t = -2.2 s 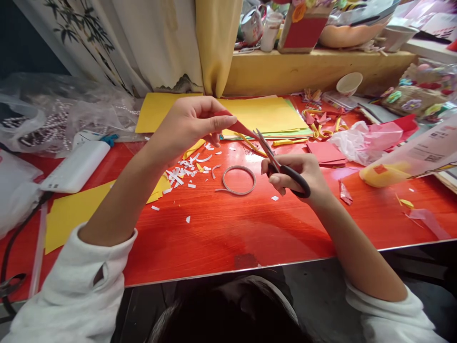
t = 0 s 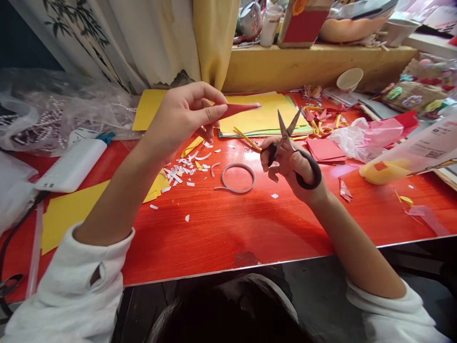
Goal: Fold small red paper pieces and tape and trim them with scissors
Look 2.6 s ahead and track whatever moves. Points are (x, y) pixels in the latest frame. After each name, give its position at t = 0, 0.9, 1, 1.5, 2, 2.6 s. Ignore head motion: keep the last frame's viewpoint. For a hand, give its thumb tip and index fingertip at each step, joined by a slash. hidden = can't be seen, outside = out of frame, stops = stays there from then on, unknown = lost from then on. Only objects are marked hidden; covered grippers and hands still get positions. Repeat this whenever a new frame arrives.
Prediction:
black-handled scissors: (291, 149) (285, 150) (285, 151) (287, 150) (276, 162) (269, 166)
folded red paper piece: (233, 110) (258, 141) (258, 141) (258, 143) (245, 136) (231, 127)
left hand: (231, 111)/(227, 110) (256, 149)/(250, 148) (256, 149)/(250, 148) (256, 152)/(251, 150) unknown
right hand: (290, 154)/(264, 149) (273, 157)/(267, 158) (273, 157)/(268, 159) (278, 152)/(275, 166) (266, 170)/(262, 175) (256, 177)/(257, 179)

